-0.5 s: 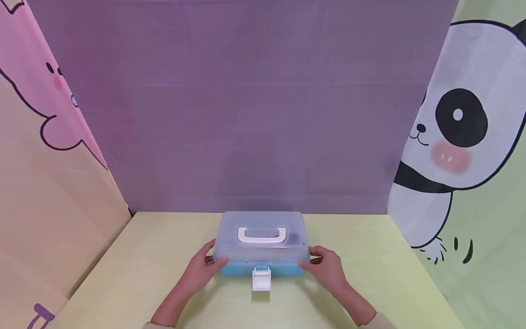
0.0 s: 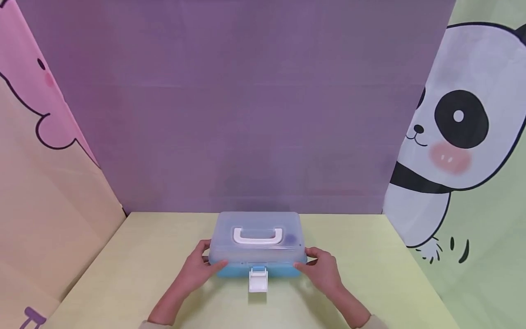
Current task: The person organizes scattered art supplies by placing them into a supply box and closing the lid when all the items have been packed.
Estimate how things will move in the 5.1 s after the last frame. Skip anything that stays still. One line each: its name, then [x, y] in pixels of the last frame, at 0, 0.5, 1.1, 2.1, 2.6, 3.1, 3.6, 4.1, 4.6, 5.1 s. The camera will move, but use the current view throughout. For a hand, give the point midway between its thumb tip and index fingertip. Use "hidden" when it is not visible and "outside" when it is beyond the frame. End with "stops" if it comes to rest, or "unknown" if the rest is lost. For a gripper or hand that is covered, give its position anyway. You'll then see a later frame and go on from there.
white plastic latch of the supply box: [258, 281] [258, 281] [258, 281] [258, 281] [256, 278] [255, 271] [256, 263] stops
right hand: [290, 255] [289, 256] [291, 255] [256, 292] [257, 281] [255, 272] [252, 259] [252, 263] stops

